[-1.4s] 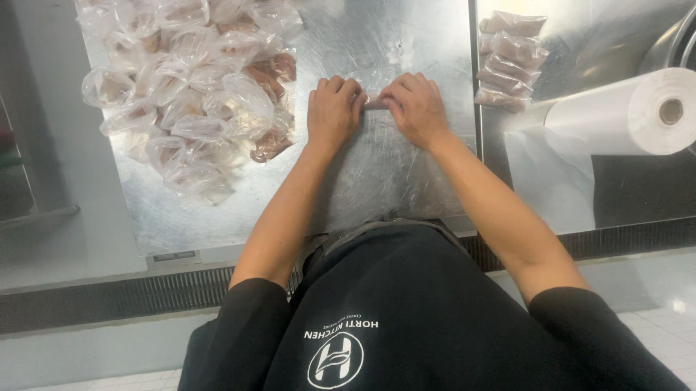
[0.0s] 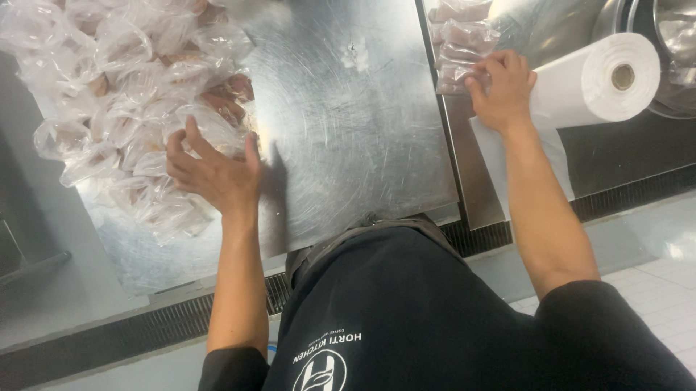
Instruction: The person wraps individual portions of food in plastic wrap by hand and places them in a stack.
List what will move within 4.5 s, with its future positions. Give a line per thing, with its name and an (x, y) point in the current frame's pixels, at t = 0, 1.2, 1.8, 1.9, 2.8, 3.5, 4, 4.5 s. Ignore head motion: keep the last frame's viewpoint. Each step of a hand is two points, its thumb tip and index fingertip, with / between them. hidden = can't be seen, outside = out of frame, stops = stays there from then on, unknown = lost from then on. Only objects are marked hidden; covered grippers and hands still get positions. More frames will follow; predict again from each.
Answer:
food portion in clear plastic bag: hidden (348, 141) (335, 139) (340, 137) (312, 134) (362, 139) (358, 142) (356, 126)
left hand: (248, 139)/(199, 124) (323, 137)/(334, 119) (318, 118)/(307, 138) (326, 120)/(317, 128) (279, 124)/(284, 126) (349, 131)/(346, 126) (350, 165)/(347, 141) (341, 125)/(334, 115)
right hand: (469, 83)/(476, 71) (366, 136)/(390, 76) (417, 90)/(422, 84) (388, 119)/(392, 109) (391, 161)/(385, 107) (371, 130)/(372, 118) (366, 161)/(363, 131) (363, 122)/(366, 115)

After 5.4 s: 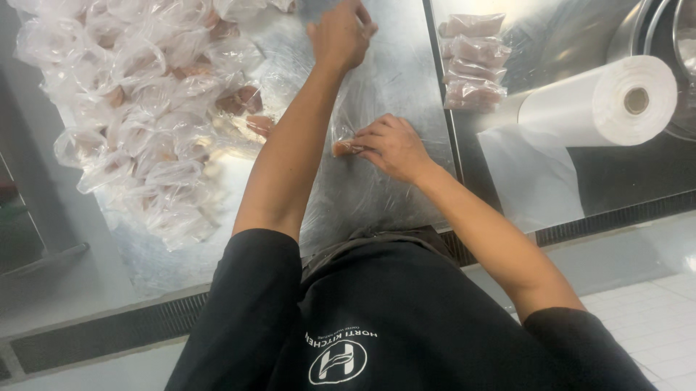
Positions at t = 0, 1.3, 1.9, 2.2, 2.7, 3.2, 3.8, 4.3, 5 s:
food portion in clear plastic bag: (350, 147) (357, 127) (354, 127) (356, 124) (360, 115) (354, 107) (350, 105) (350, 93) (483, 75)
food portion in clear plastic bag: (261, 125) (261, 125) (261, 125) (261, 125) (261, 125) (261, 125) (261, 125) (261, 125) (275, 129)
left hand: (373, 32)/(365, 26) (351, 140)/(343, 122) (352, 138)/(342, 125) (352, 128)/(345, 121) (350, 123)/(345, 112) (342, 91)/(342, 76) (351, 110)/(338, 90) (337, 83)/(334, 75) (292, 129)/(262, 107)
right hand: (363, 156)/(353, 142) (364, 142)/(365, 122) (364, 133)/(362, 122) (366, 132)/(362, 118) (363, 128)/(366, 109) (366, 110)/(367, 104) (365, 107)/(366, 102) (361, 92)/(364, 87) (491, 77)/(493, 65)

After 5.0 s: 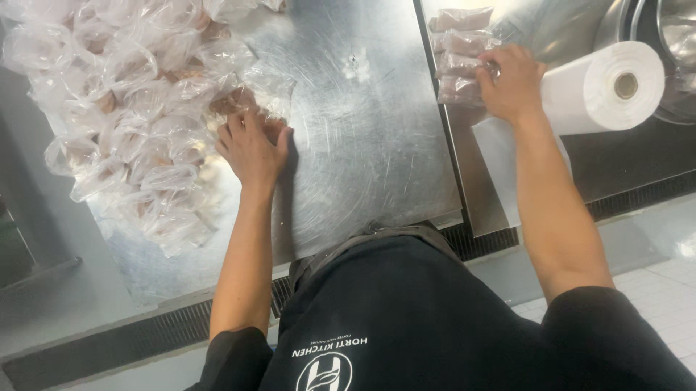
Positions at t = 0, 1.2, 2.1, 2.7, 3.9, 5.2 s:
food portion in clear plastic bag: (270, 128) (327, 171) (351, 136) (341, 165) (341, 151) (329, 130)
left hand: (287, 128)/(256, 107) (348, 164)/(339, 168) (344, 118)/(342, 112) (317, 130)/(293, 117) (336, 160)/(331, 153) (342, 32)/(332, 33)
right hand: (483, 69)/(484, 57) (408, 89)/(409, 65) (362, 130)/(355, 120) (352, 160)/(366, 127) (353, 151)/(351, 143) (343, 133)/(340, 129)

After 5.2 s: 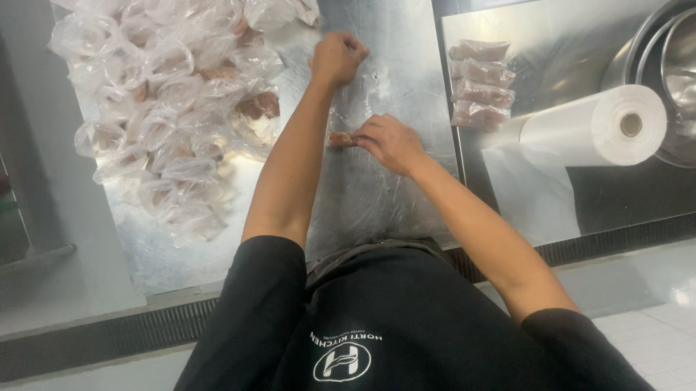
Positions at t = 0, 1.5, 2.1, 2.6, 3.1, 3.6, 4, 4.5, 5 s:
food portion in clear plastic bag: (346, 139) (352, 144) (350, 144) (348, 141) (347, 132) (349, 132) (353, 120) (483, 76) (481, 90)
left hand: (367, 51)/(358, 51) (339, 140)/(336, 136) (341, 139)/(339, 133) (344, 133)/(339, 121) (339, 120)/(336, 113) (348, 136)/(339, 121) (346, 118)/(343, 108) (272, 152)/(219, 131) (274, 152)/(250, 117)
right hand: (359, 143)/(356, 139) (364, 141)/(361, 134) (361, 151)/(361, 138) (357, 144)/(358, 133) (361, 132)/(362, 125) (362, 129)/(362, 125) (358, 132)/(358, 118) (495, 84)/(497, 69) (350, 154)/(341, 132)

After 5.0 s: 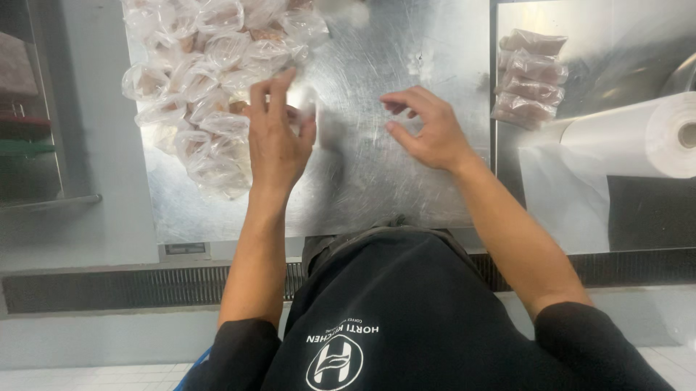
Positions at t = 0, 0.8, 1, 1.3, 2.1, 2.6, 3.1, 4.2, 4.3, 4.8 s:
food portion in clear plastic bag: (296, 113) (409, 170) (385, 173) (391, 163) (400, 145) (395, 160) (378, 164) (394, 149) (394, 145) (394, 134)
left hand: (311, 113)/(294, 72) (420, 161)/(418, 163) (395, 162)/(392, 165) (397, 144)/(395, 151) (398, 129)/(400, 126) (396, 141)/(396, 138) (383, 147)/(386, 147) (383, 158)/(381, 148) (381, 149)/(379, 146) (382, 150)/(381, 136)
right hand: (386, 126)/(381, 101) (420, 126)/(439, 115) (537, 35)/(557, 29) (600, 13)/(605, 2) (416, 146)/(420, 111) (515, 59)/(509, 70) (542, 106)/(543, 71) (404, 151)/(401, 142) (407, 141)/(406, 132) (396, 145)/(398, 130)

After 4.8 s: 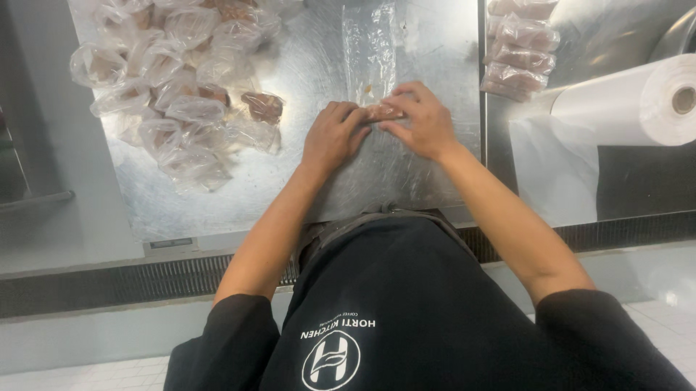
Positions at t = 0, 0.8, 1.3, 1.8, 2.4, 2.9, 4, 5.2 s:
food portion in clear plastic bag: (380, 113) (373, 104) (374, 104) (383, 98) (374, 96) (380, 87) hidden (541, 30)
food portion in clear plastic bag: (262, 106) (262, 106) (262, 106) (262, 106) (262, 106) (262, 106) (270, 122) (361, 102)
left hand: (367, 130)/(366, 115) (366, 108)/(363, 98) (367, 111)/(363, 101) (370, 105)/(367, 93) (367, 103)/(359, 88) (368, 86)/(360, 69) (280, 114)/(269, 113) (383, 112)/(374, 88)
right hand: (382, 125)/(384, 108) (381, 110)/(381, 100) (383, 110)/(385, 97) (382, 109)/(382, 96) (383, 109)/(383, 99) (390, 83)/(388, 71) (463, 35)/(472, 3) (384, 116)/(399, 69)

